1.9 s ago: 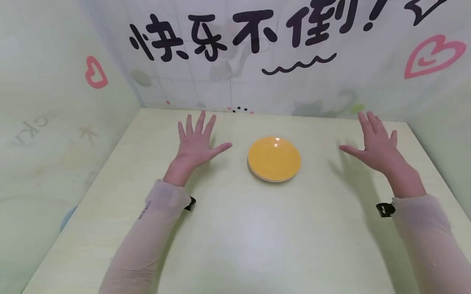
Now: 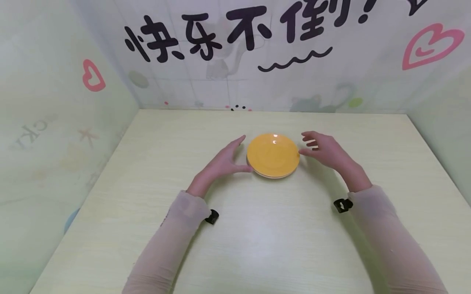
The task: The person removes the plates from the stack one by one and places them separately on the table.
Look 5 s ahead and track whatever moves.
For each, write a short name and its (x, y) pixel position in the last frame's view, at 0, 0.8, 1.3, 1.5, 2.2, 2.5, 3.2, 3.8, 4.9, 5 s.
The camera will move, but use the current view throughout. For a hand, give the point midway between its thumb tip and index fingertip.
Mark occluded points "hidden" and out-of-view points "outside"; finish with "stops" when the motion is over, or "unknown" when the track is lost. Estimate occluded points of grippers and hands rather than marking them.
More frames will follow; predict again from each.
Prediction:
yellow plate: (273, 155) (273, 155) (276, 154) (278, 153) (287, 139) (293, 131) (305, 124) (311, 124) (316, 130) (316, 130)
right hand: (294, 143) (287, 153) (291, 150) (293, 147) (302, 135) (307, 129) (319, 125) (324, 127) (329, 136) (330, 137)

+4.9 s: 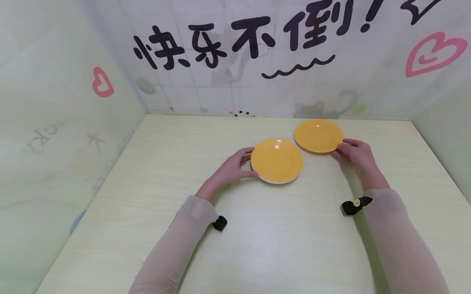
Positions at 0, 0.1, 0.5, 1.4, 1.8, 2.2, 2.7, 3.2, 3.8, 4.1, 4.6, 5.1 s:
right hand: (332, 141) (333, 142) (337, 142) (316, 145) (310, 147) (302, 149) (296, 151) (292, 154) (292, 156) (293, 156) (295, 155) (298, 153)

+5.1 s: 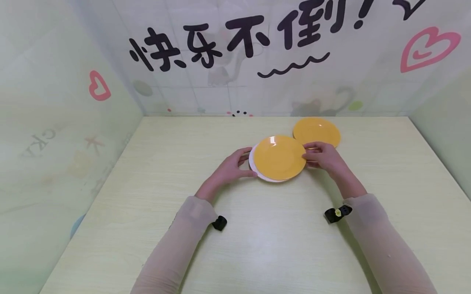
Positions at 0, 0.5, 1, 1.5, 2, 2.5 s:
yellow plate: (280, 158) (284, 153) (290, 147) (300, 144) (310, 140) (317, 137)
right hand: (295, 151) (301, 146) (307, 142) (316, 140) (326, 139) (333, 137)

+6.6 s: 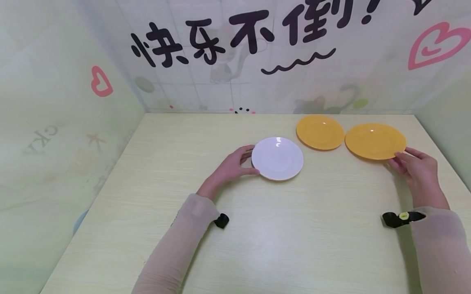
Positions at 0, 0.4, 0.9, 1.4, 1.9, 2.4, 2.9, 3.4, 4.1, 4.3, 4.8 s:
right hand: (388, 149) (387, 149) (387, 150) (389, 144) (395, 141) (386, 138) (370, 137) (351, 138) (334, 141) (330, 142) (318, 146)

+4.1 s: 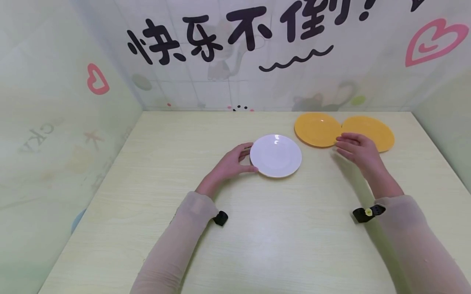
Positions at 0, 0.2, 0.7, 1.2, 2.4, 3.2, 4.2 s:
right hand: (332, 138) (328, 139) (316, 144) (306, 148) (292, 153) (292, 153) (300, 147)

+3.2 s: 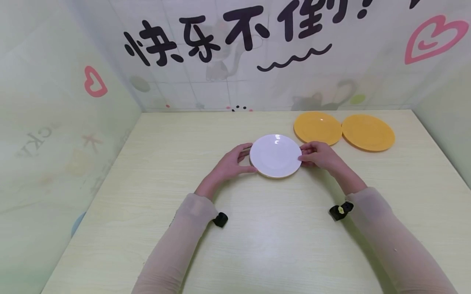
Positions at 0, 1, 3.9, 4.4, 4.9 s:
white plate: (276, 156) (284, 152) hidden hidden (384, 171)
right hand: (292, 153) (300, 146) unknown

